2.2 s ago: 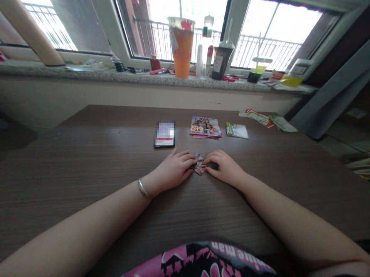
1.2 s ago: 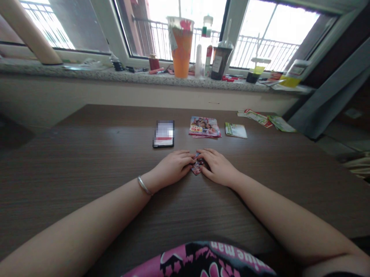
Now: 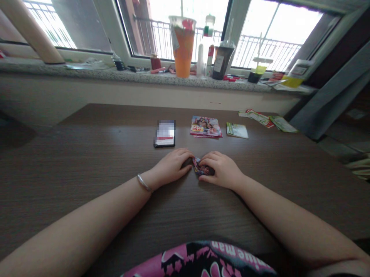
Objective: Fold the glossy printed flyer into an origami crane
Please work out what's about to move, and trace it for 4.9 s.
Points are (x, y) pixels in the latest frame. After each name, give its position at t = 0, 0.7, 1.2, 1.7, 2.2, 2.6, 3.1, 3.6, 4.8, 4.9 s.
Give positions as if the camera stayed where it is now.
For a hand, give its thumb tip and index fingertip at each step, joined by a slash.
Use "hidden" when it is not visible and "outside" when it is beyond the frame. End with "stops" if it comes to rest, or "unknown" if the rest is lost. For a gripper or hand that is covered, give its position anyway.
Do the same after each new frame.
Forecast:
folded glossy printed flyer: (201, 168) (201, 162) (200, 166) (202, 167) (202, 169) (203, 170) (200, 172) (199, 167) (200, 160) (199, 160)
left hand: (191, 165)/(195, 160) (193, 163)/(195, 158) (196, 162)/(196, 162) (196, 163)/(198, 163) (196, 164)/(196, 166) (192, 156)/(193, 161) (195, 160)/(193, 164) (187, 150)/(193, 156) (195, 173)/(201, 168) (195, 175)/(202, 168)
right hand: (200, 177)/(200, 168) (208, 159)/(208, 157) (202, 166)/(201, 164) (204, 162)/(205, 164) (203, 163)/(204, 166) (204, 163)/(204, 165) (203, 163)/(202, 163) (201, 166)/(204, 163) (202, 163)/(198, 158) (202, 163)/(198, 157)

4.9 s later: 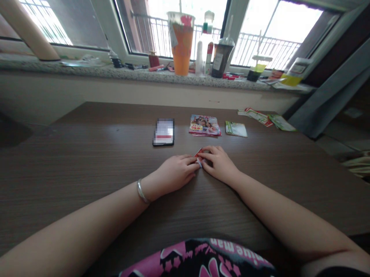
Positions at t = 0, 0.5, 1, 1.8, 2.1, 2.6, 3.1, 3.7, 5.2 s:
folded glossy printed flyer: (199, 158) (199, 159) (200, 158) (199, 159) (198, 160) (198, 160) (197, 160) (196, 161) (197, 167)
left hand: (195, 173)/(201, 167) (191, 173)/(201, 172) (193, 174)/(201, 166) (195, 172)/(202, 159) (195, 164)/(193, 159) (193, 164)/(193, 158) (193, 165)/(193, 164) (192, 164)/(196, 166) (187, 169)/(191, 169)
right hand: (202, 162)/(197, 156) (201, 160)/(201, 148) (201, 162)/(202, 146) (203, 161)/(202, 149) (202, 163)/(200, 150) (201, 167)/(199, 153) (202, 165)/(200, 162) (204, 165)/(198, 165) (205, 169)/(202, 169)

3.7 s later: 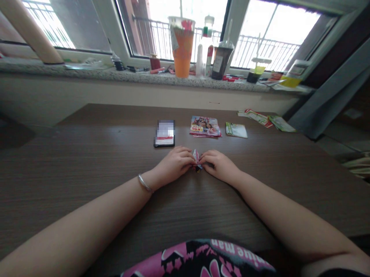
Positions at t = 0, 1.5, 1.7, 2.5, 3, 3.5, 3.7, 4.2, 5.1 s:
folded glossy printed flyer: (197, 161) (197, 167) (197, 167) (200, 170) (198, 168) (197, 166) (196, 167) (198, 162) (198, 166)
left hand: (192, 164)/(197, 166) (187, 169)/(191, 169) (187, 168)/(189, 169) (195, 170)/(197, 168) (194, 171)/(194, 159) (196, 175)/(193, 162) (194, 174)/(193, 162) (192, 163)/(194, 160) (189, 165)/(198, 168)
right hand: (204, 165)/(198, 165) (205, 169)/(202, 169) (204, 169)/(202, 170) (204, 166)/(204, 163) (204, 166)/(201, 162) (201, 176)/(198, 162) (202, 175)/(198, 163) (204, 167)/(200, 163) (204, 169)/(199, 167)

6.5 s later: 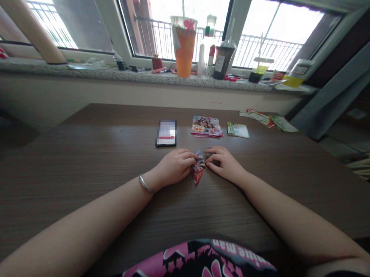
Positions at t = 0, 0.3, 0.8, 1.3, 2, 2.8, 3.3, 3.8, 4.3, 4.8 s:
left hand: (192, 165)/(196, 166) (197, 168)/(195, 165) (198, 167)/(198, 154) (195, 164)/(196, 157) (193, 163)/(197, 162) (197, 166)/(201, 168) (195, 169)/(199, 168) (191, 168)/(193, 169) (196, 173)/(203, 171) (196, 172)/(206, 167)
right hand: (207, 164)/(206, 165) (205, 164)/(206, 164) (204, 166)/(203, 157) (203, 166)/(202, 155) (205, 164)/(203, 164) (207, 167)/(200, 168) (207, 167)/(202, 169) (209, 168)/(205, 169) (206, 169)/(204, 159) (208, 165)/(205, 162)

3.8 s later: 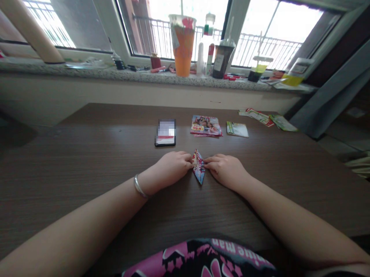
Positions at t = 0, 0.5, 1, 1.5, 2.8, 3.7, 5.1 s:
left hand: (190, 168)/(192, 168) (194, 173)/(201, 170) (195, 171)/(205, 167) (195, 168)/(193, 167) (195, 170)/(191, 169) (194, 168)/(192, 168) (192, 171)/(194, 171)
right hand: (208, 168)/(204, 168) (205, 168)/(202, 158) (207, 164)/(204, 162) (204, 168)/(202, 165) (200, 171)/(200, 169) (200, 171)/(201, 169) (200, 165)/(206, 168)

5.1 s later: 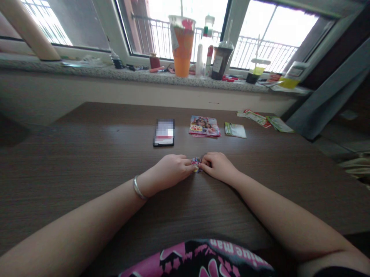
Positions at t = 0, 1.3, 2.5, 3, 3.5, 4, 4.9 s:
right hand: (199, 165)/(205, 168) (201, 167)/(202, 167) (204, 171)/(200, 171) stops

